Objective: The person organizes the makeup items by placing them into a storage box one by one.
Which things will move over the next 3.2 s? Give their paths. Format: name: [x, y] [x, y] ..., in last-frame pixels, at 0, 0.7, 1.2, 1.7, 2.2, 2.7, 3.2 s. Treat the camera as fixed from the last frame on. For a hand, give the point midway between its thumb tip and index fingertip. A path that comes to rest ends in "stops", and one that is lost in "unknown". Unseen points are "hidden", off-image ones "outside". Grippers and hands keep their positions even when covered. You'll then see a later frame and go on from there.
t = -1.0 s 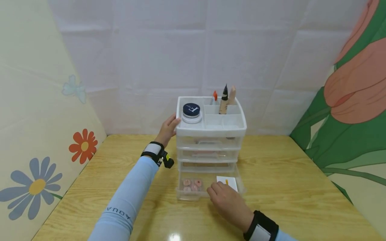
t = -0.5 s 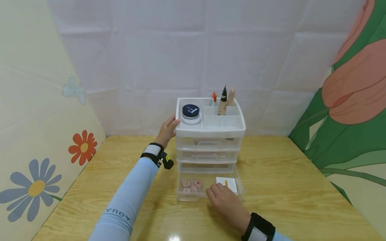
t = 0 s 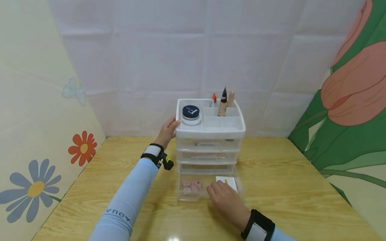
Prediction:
clear plastic drawer with pink items and a white box: [210, 186] [208, 178] [207, 173] [207, 170] stops
right hand: [222, 192] [220, 180] [218, 173] [217, 169] [217, 167] stops

